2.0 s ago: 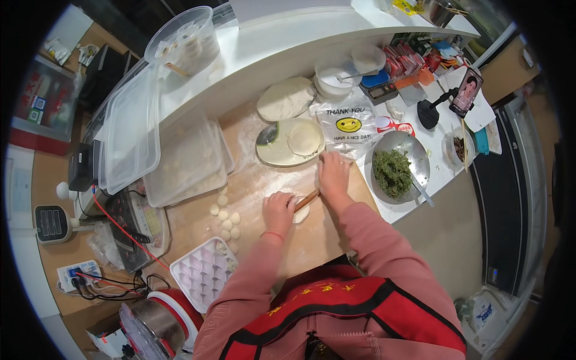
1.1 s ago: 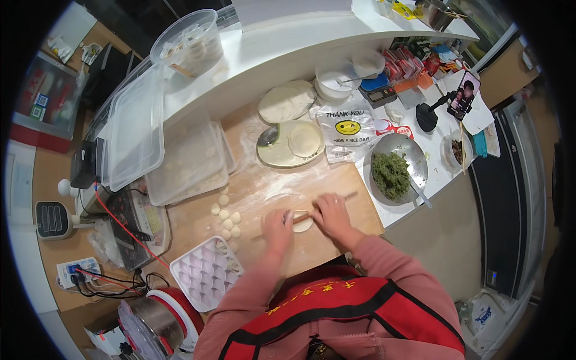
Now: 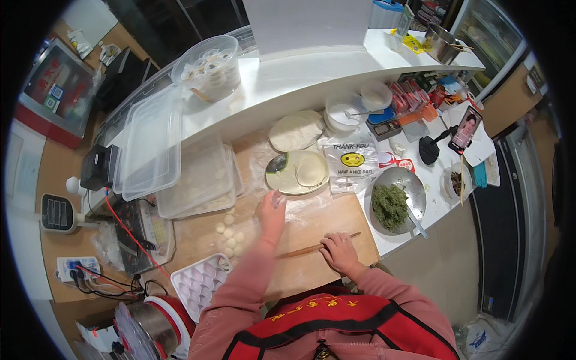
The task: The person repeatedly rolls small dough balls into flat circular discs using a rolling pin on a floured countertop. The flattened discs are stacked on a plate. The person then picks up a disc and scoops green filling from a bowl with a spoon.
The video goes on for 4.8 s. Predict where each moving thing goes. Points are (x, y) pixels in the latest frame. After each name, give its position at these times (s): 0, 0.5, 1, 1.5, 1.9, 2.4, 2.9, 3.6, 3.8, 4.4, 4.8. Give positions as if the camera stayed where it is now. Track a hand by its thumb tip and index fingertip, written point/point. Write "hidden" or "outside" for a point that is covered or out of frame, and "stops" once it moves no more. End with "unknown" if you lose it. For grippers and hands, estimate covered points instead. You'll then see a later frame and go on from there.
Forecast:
wooden rolling pin: (315, 247) (307, 250) (314, 249) (309, 247) (306, 240) (310, 240) (313, 246) (314, 237) (314, 235) (315, 237) (315, 232)
left hand: (285, 200)/(277, 190) (249, 221)/(245, 215) (297, 221)/(280, 200) (272, 237)/(271, 229) (298, 226)/(297, 218) (308, 236)/(304, 237) stops
right hand: (321, 250)/(323, 241) (324, 250)/(325, 241) (324, 252)/(325, 243) (321, 250)/(322, 242) (321, 245)/(326, 235) (326, 224)/(328, 216) (328, 221)/(328, 215) (329, 218)/(329, 211) (330, 216)/(330, 210) (330, 217)/(330, 209) (331, 215)/(331, 205)

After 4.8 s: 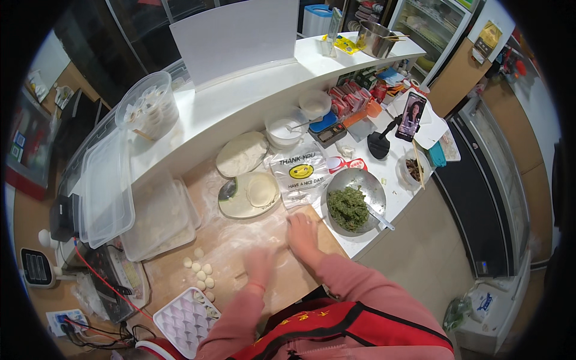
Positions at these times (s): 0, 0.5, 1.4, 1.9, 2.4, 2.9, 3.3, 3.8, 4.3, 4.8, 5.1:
wooden rolling pin: (280, 249) (289, 259) (288, 264) (281, 259) (276, 248) (281, 259) (286, 269) (287, 270) (288, 273) (276, 264) (282, 267)
small dough piece: hidden (275, 265) (277, 264) (272, 259) (262, 256) (278, 259) (271, 266) (266, 269) (261, 267) (271, 266) (243, 224)
left hand: (276, 254)/(272, 258) (277, 259)/(274, 261) (272, 264)/(270, 262) (270, 264)/(266, 260) (258, 257)/(254, 256) (271, 256)/(269, 255) (260, 266)/(258, 266) (255, 267)/(253, 268) (253, 269)/(250, 268) (262, 263)/(258, 261) (233, 237)/(228, 230)
right hand: (292, 230)/(290, 220) (294, 239)/(291, 229) (290, 242)/(286, 233) (286, 239)/(284, 231) (284, 224)/(284, 215) (285, 254)/(287, 245) (296, 259)/(296, 253) (300, 255)/(298, 248) (298, 273)/(297, 266) (287, 259)/(289, 249) (294, 267)/(293, 258)

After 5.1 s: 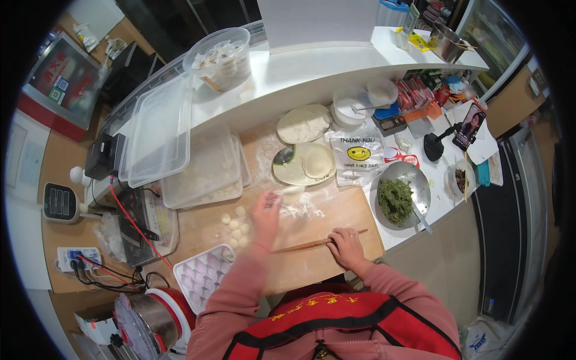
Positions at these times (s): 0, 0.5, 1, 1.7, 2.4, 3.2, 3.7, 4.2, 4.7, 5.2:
wooden rolling pin: (318, 243) (317, 243) (320, 243) (317, 229) (317, 223) (319, 227) (320, 217) (321, 220) (322, 229) (325, 235)
small dough piece: (292, 192) (287, 169) stops
left hand: (279, 203)/(276, 195) (269, 229)/(264, 222) (291, 209)/(276, 191) (315, 215)/(311, 207) (319, 224)/(315, 225) (320, 228)/(315, 227) (318, 223)/(312, 225) (315, 224)/(311, 227) (316, 229)/(309, 230) (315, 232)/(310, 233)
right hand: (329, 246)/(330, 237) (327, 246)/(329, 237) (326, 247)/(328, 238) (332, 236)/(337, 228) (338, 203)/(339, 194) (336, 210)/(336, 201) (338, 202)/(339, 194) (337, 201)/(338, 191) (337, 208)/(338, 200) (337, 213)/(337, 204)

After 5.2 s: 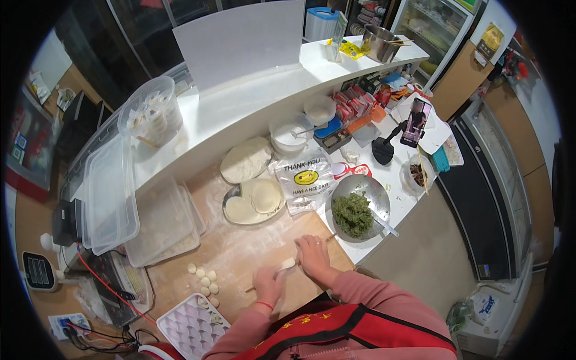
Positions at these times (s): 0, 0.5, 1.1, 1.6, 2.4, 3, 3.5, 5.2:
wooden rolling pin: (292, 264) (290, 262) (284, 252) (283, 261) (286, 266) (280, 252) (278, 254) (281, 270)
small dough piece: (287, 264) (283, 264) (276, 255) (271, 262) (281, 263) (275, 263) (267, 268) (266, 196)
left hand: (281, 263)/(277, 265) (280, 263)/(277, 265) (275, 263)/(273, 260) (267, 262)/(263, 261) (277, 258)/(274, 258) (268, 254)/(265, 254) (263, 260)/(258, 256) (223, 275)/(217, 270)
right hand: (298, 239)/(296, 231) (297, 240)/(294, 232) (292, 229)/(290, 218) (294, 234)/(293, 226) (288, 251)/(289, 243) (289, 219)/(289, 213) (292, 218)/(294, 212) (296, 270)/(296, 261)

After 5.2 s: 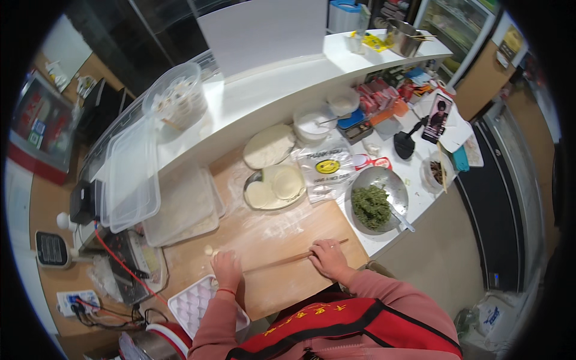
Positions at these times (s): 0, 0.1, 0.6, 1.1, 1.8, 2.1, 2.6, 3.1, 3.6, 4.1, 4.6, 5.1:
wooden rolling pin: (296, 257) (297, 257) (303, 257) (300, 257) (297, 241) (295, 235) (296, 240) (302, 252) (302, 253) (299, 243) (302, 236) (302, 244)
small dough piece: hidden hidden hidden (257, 236) hidden hidden hidden hidden (300, 253) (294, 241) (296, 239) (290, 250)
left hand: (239, 259)/(233, 254) (249, 257)/(244, 251) (272, 239)/(257, 220) (257, 241)/(253, 232) (294, 240)/(290, 241) (297, 239)/(293, 239) (294, 241)/(291, 243) (296, 246)/(294, 249) (298, 248)/(295, 248) (297, 246)/(292, 249) (295, 247)/(289, 251) (291, 253)/(288, 255)
right hand: (311, 258)/(312, 249) (310, 259)/(312, 250) (310, 260)/(310, 251) (311, 256)/(310, 248) (312, 220)/(313, 212) (312, 217)/(312, 210) (312, 219)/(312, 211) (312, 226)/(311, 219) (311, 227)/(309, 219) (312, 223)/(311, 215) stops

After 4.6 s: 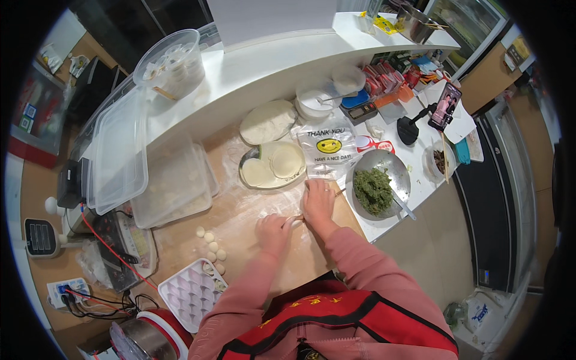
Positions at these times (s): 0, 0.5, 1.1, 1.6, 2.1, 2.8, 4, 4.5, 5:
wooden rolling pin: (299, 218) (299, 226) (301, 240) (294, 228) (300, 243) (292, 219) (292, 233) (295, 241) (292, 228)
small dough piece: (292, 221) (286, 233) (289, 239) (282, 231) (293, 235) (286, 230) (285, 236) (278, 237) (276, 232)
left hand: (291, 229)/(285, 233) (287, 236)/(284, 237) (286, 238)/(283, 234) (274, 230)/(270, 230) (285, 235)/(283, 234) (278, 223)/(276, 222) (273, 232)/(271, 231) (270, 238)/(266, 236) (274, 228)/(270, 225)
right hand: (311, 201)/(310, 192) (312, 205)/(311, 196) (307, 217)/(305, 208) (306, 204)/(307, 196) (306, 241)/(307, 232) (305, 191)/(306, 184) (303, 224)/(306, 215) (309, 239)/(311, 230) (305, 224)/(305, 214)

